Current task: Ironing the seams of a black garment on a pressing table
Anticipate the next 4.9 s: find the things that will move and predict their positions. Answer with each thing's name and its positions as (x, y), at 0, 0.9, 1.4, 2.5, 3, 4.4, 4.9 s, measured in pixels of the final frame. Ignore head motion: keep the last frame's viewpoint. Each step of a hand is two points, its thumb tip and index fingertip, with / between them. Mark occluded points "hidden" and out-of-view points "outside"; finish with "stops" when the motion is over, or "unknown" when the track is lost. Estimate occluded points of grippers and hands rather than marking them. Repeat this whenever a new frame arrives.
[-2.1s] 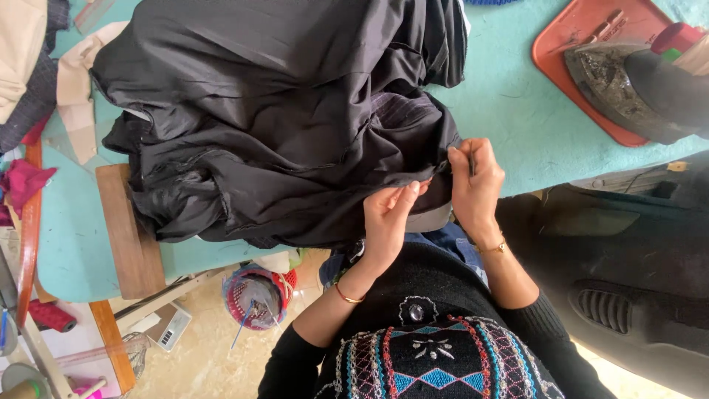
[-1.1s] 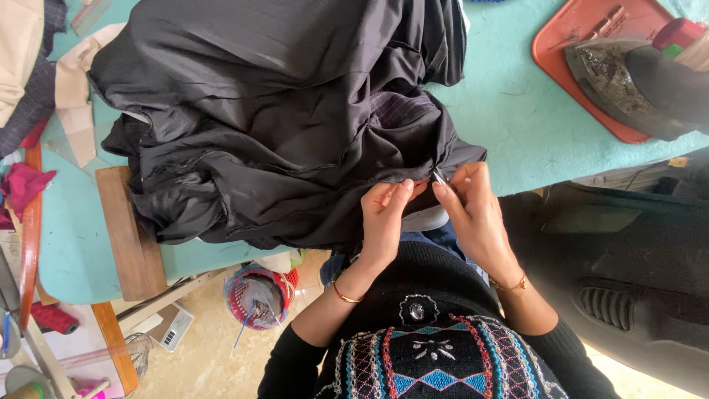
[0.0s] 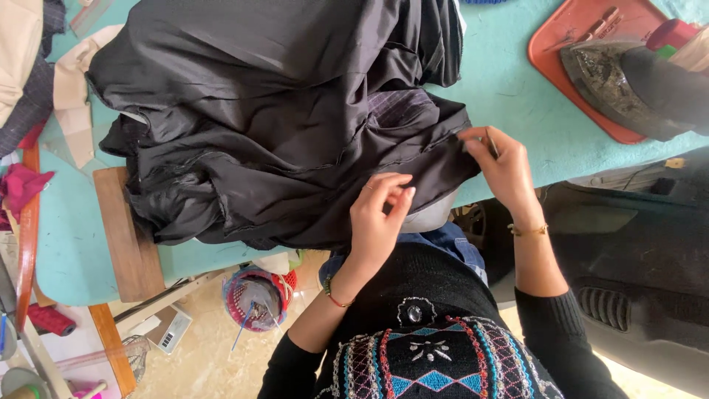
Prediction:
metal thread snips: (492, 144) (495, 133) (447, 173) (454, 185) hidden (473, 146) (468, 163)
left hand: (411, 191)/(409, 180) (417, 166)/(419, 162) (408, 161)/(418, 158) (411, 163)/(423, 166) (406, 165)/(417, 170) (419, 170)/(421, 160) (422, 174)/(422, 162)
right hand: (469, 145)/(460, 137) (464, 133)/(465, 133) (439, 175)/(438, 188) (417, 167)/(421, 166) (495, 122)/(484, 131) (446, 148)/(444, 157) (447, 148)/(446, 155)

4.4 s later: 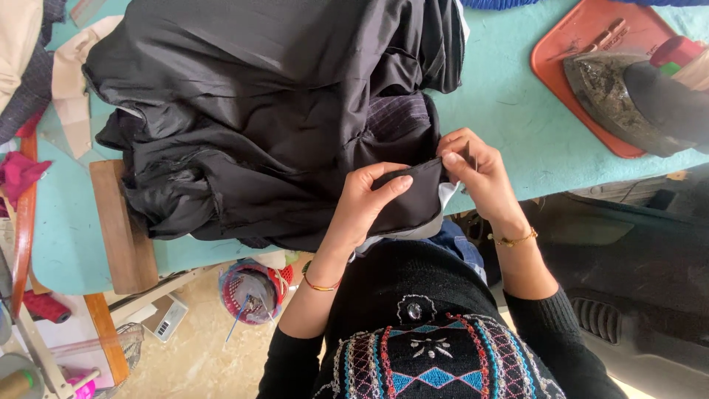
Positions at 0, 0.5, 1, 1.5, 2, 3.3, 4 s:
metal thread snips: (469, 156) (463, 173) (474, 184) (476, 205) (465, 177) (448, 185) (453, 180)
left hand: (413, 179)/(415, 168) (416, 182)/(416, 170) (395, 170)/(400, 174) (427, 179)/(435, 191) (420, 175)/(430, 173) (424, 175)/(433, 170) (432, 198)/(437, 191)
right hand: (442, 156)/(439, 165) (443, 156)/(442, 163) (438, 165)/(445, 162) (455, 180)/(449, 190) (455, 181)/(455, 164) (444, 187)/(459, 172) (431, 183)/(445, 171)

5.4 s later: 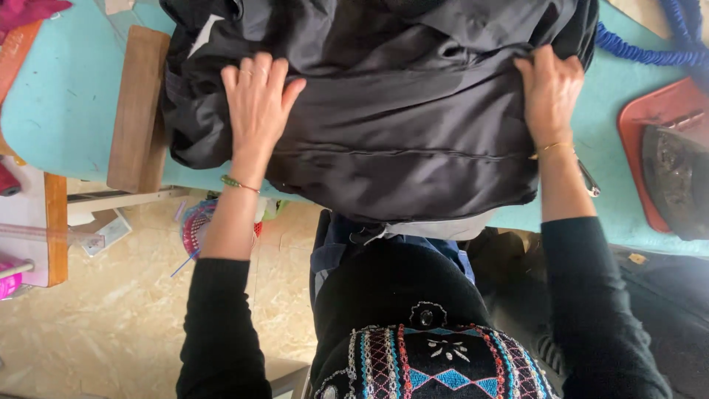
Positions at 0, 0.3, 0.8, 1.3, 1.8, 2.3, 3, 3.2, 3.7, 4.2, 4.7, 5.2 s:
black garment: (377, 94) (370, 88) (374, 98) (377, 99) (372, 99) (370, 101) (357, 99) (352, 100) (349, 88) (346, 90) (347, 92) (350, 86)
left hand: (304, 79)/(280, 72) (448, 216)/(456, 186) (422, 214)/(430, 192) (328, 172)/(310, 105) (432, 199)/(423, 150) (419, 188)/(409, 129) (406, 201)/(400, 120) (403, 197)/(400, 120) (411, 199)/(399, 119) (406, 188)/(400, 118) (398, 192)/(400, 116) (401, 195)/(392, 115)
right hand: (515, 53)/(536, 68) (542, 76)/(537, 69) (463, 121)/(452, 88) (473, 94)/(467, 61) (486, 119)/(490, 87) (438, 187)/(431, 157) (413, 190)/(422, 178) (401, 169)/(415, 161) (563, 200)/(549, 209) (389, 192)/(406, 168) (391, 189)/(411, 167) (448, 199)/(475, 175)

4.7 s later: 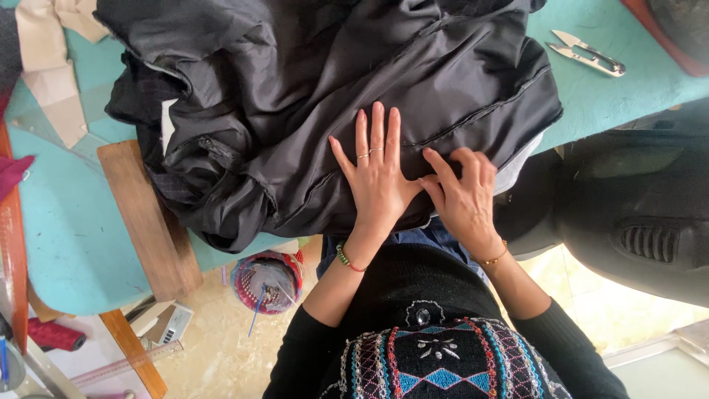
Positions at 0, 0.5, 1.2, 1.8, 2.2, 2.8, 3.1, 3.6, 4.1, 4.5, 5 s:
black garment: (330, 111) (331, 105) (349, 100) (363, 97) (370, 95) (368, 96) (370, 97) (367, 99) (366, 101) (370, 101) (376, 99)
metal thread snips: (587, 54) (587, 54) (587, 54) (587, 54) (587, 54) (587, 54) (583, 51) (530, 145) (486, 155) (522, 136) (534, 105)
left hand: (424, 177)/(394, 109) (429, 180)/(386, 112) (476, 120)/(474, 123) (487, 116)/(480, 127) (488, 114)/(491, 122) (484, 113)/(483, 122) (488, 112)/(477, 130) (483, 123)/(484, 131) (484, 126)/(486, 136) (489, 130)/(490, 141) (504, 130)/(507, 143)
right hand: (419, 181)/(428, 150) (481, 163)/(497, 126) (513, 92)/(508, 95) (524, 84)/(517, 93) (483, 135)/(489, 120) (553, 94)/(555, 107) (588, 63)/(603, 41) (530, 153)/(535, 148) (487, 161)/(509, 171) (524, 136)/(523, 122) (511, 117)/(511, 125)

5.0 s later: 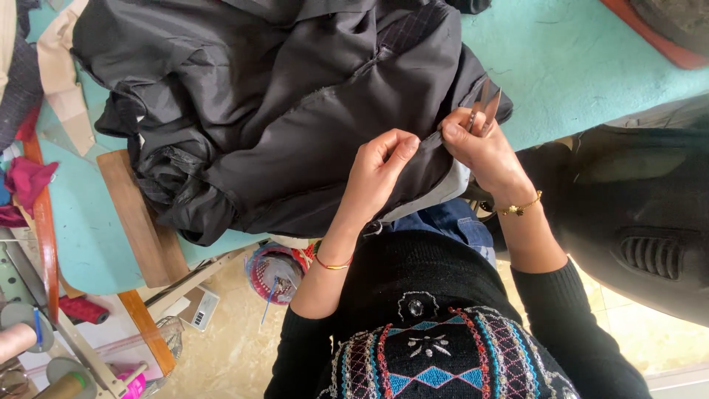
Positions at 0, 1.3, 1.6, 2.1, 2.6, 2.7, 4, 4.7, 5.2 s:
metal thread snips: (483, 111) (461, 162) (471, 152) (458, 158) (442, 150) (442, 150) (472, 193) (449, 171) (436, 170)
left hand: (415, 142)/(423, 154) (418, 142)/(421, 149) (413, 142)/(417, 148) (410, 138)/(415, 146) (410, 140)/(416, 145) (410, 139)/(417, 146) (423, 160)/(435, 176) (420, 159)/(425, 168) (420, 158)/(426, 162)
right hand: (443, 126)/(445, 134) (419, 145)/(427, 140) (445, 146)/(440, 146) (435, 172)/(454, 151) (424, 170)/(448, 147) (425, 168)/(450, 149) (454, 152)/(451, 166) (448, 176)/(440, 141) (436, 174)/(432, 137)

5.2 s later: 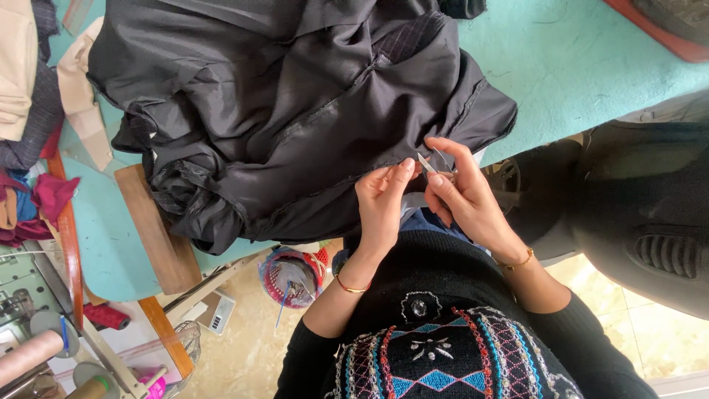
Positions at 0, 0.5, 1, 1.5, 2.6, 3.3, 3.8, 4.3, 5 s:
metal thread snips: (435, 173) (446, 126) (435, 94) (444, 86) (528, 36) stops
left hand: (420, 161)/(426, 165) (423, 164)/(430, 171) (429, 154)/(402, 141) (424, 151)/(412, 154) (410, 109)/(393, 112) (427, 129)/(389, 102) (426, 128)/(400, 134) (413, 115)/(386, 114) (408, 143)/(407, 140)
right hand: (436, 177)/(430, 140) (418, 140)/(418, 124) (410, 128)/(421, 131) (415, 120)/(422, 119) (427, 193)/(422, 171) (426, 189)/(424, 157) (432, 189)/(421, 172) (437, 164)/(426, 141) (435, 160)/(440, 124)

